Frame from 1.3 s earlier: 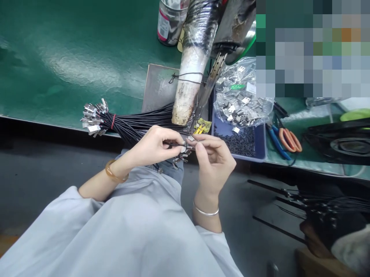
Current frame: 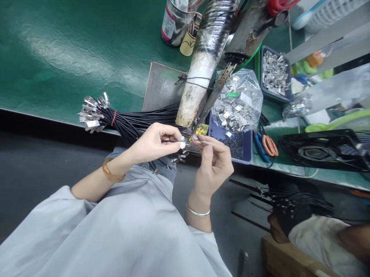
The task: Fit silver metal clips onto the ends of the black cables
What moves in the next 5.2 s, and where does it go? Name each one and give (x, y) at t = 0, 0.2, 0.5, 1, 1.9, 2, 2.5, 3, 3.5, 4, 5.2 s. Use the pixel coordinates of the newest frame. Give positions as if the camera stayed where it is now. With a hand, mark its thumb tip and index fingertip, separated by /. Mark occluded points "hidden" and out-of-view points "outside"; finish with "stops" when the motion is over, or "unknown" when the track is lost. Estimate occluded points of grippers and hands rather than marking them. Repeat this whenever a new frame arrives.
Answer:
left hand: (185, 146)/(181, 149) (187, 144)/(186, 149) (185, 144)/(183, 147) (183, 149)/(182, 152) (185, 138)/(186, 142) (184, 138)/(186, 141) (186, 136)/(189, 141) (184, 139)/(187, 145) stops
right hand: (204, 145)/(198, 144) (197, 149)/(199, 150) (200, 150)/(201, 151) (198, 149)/(200, 150) (191, 145)/(191, 150) (191, 145)/(191, 150) (191, 143)/(192, 149) (192, 144)/(193, 149) (192, 142)/(192, 145) stops

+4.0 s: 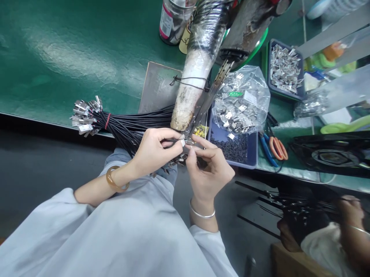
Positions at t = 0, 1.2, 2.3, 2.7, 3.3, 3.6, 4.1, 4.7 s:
black cable: (171, 140) (169, 142) (172, 149) (169, 145) (169, 144) (171, 148) stops
silver metal clip: (189, 142) (187, 143) (188, 152) (188, 150) (186, 148) (183, 147) (188, 151) (186, 151)
left hand: (181, 141)/(187, 147) (181, 144)/(183, 147) (179, 150)/(182, 150) (177, 149)/(182, 150) (177, 147)/(180, 151) (176, 148)/(179, 154) (176, 150)/(179, 154) (176, 152)/(177, 156)
right hand: (188, 149)/(188, 153) (187, 146)/(188, 150) (237, 141)/(231, 146) (211, 134)/(214, 137) (187, 150)/(185, 151) (184, 148)/(181, 152) (190, 146)/(189, 151) (188, 147)/(186, 153)

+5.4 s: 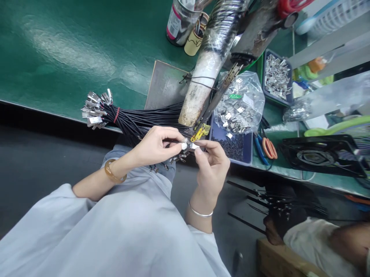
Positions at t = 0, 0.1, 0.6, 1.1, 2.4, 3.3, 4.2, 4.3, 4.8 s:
black cable: (172, 141) (173, 141) (177, 139) (180, 139) hidden hidden hidden hidden hidden
silver metal clip: (194, 146) (194, 145) (195, 141) (196, 138) hidden hidden hidden hidden hidden
black cable: hidden hidden hidden hidden (169, 130) (184, 139) (176, 140) stops
silver metal clip: hidden hidden hidden hidden (229, 136) (209, 149) (195, 142) (194, 143) (193, 141)
left hand: (184, 146)/(185, 150) (185, 145)/(186, 150) (186, 140)/(189, 145) (187, 137)/(192, 141) (172, 132)/(161, 135) (185, 143)/(181, 151) (185, 144)/(184, 148) (185, 143)/(185, 146) (183, 146)/(183, 150)
right hand: (194, 146)/(193, 144) (194, 147)/(193, 142) (201, 145)/(203, 146) (197, 140)/(198, 146) (228, 133)/(232, 141) (216, 146)/(220, 154) (200, 147)/(201, 149) (200, 147)/(201, 150) (196, 147)/(198, 148)

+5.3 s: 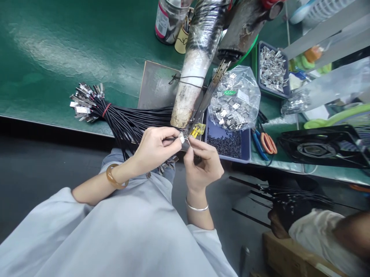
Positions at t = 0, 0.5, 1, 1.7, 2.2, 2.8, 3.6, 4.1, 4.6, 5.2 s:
black cable: (170, 139) (169, 137) (170, 138) (170, 140) (170, 141) (171, 137) (170, 137) (172, 138) (171, 142) (168, 147)
silver metal clip: (187, 136) (187, 136) (187, 136) (187, 139) (188, 139) (190, 137) (189, 138) (190, 138) (189, 145) (182, 149)
left hand: (179, 139)/(180, 147) (179, 137)/(180, 144) (178, 137)/(180, 145) (178, 140)/(182, 147) (178, 139)/(181, 148) (181, 136)/(187, 142) (182, 139)/(189, 145) (182, 138)/(190, 141) (180, 144)/(187, 147) (175, 150)/(174, 156)
right hand: (187, 147)/(187, 151) (187, 146)/(188, 151) (187, 145)/(188, 149) (187, 147)/(189, 150) (189, 143)/(191, 148) (189, 141)/(190, 146) (190, 144)/(191, 150) (188, 139)/(188, 145) (205, 148)/(204, 148) (183, 149)/(180, 154)

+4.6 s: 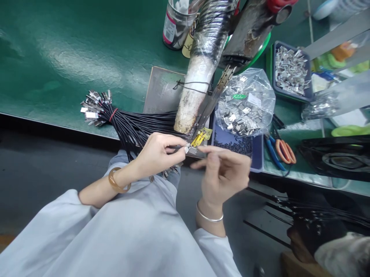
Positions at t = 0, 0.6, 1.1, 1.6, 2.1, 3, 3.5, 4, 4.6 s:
silver metal clip: (193, 150) (185, 154) (191, 150) (189, 149) (193, 150) (190, 147) (186, 146) (189, 146) (193, 144)
left hand: (184, 149)/(191, 152) (178, 155)/(177, 161) (182, 153)/(184, 158) (180, 152)/(182, 156) (183, 152)/(182, 157) (181, 151)/(176, 155) (181, 149)/(179, 156) (183, 148)/(186, 151) (185, 144)/(190, 147)
right hand: (209, 155)/(209, 155) (187, 154)/(184, 159) (214, 133)/(218, 137) (222, 136)/(221, 137) (216, 132)/(216, 132) (193, 146)/(189, 154) (203, 149)/(206, 151) (192, 149)/(192, 153) (193, 148)/(192, 153)

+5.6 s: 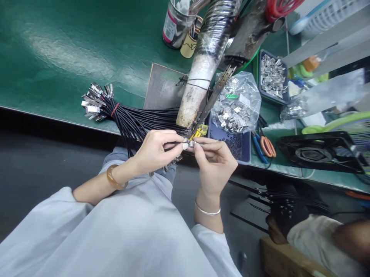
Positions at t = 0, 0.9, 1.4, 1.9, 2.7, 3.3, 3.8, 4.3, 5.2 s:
black cable: (173, 144) (178, 140) (177, 142) (164, 144) hidden hidden hidden hidden hidden
silver metal clip: (191, 144) (195, 137) (190, 142) (175, 142) hidden hidden hidden hidden hidden
black cable: hidden hidden hidden hidden (178, 132) (173, 139) (173, 139) (172, 139) (175, 136)
silver metal clip: hidden hidden hidden hidden (225, 137) (192, 140) (193, 142) (194, 141) (194, 135)
left hand: (183, 143)/(187, 150) (185, 136)/(188, 143) (183, 141)/(186, 148) (174, 147)/(175, 152) (174, 135)/(174, 137) (181, 143)/(183, 148) (183, 143)/(183, 148) (182, 144)/(185, 146) (184, 135)/(187, 141)
right hand: (193, 144)/(195, 149) (194, 139)/(194, 145) (191, 144)/(193, 148) (250, 158)/(255, 154) (225, 132)/(229, 136) (194, 145)/(194, 147) (199, 148)/(199, 150) (203, 146)/(202, 149) (191, 142)/(192, 144)

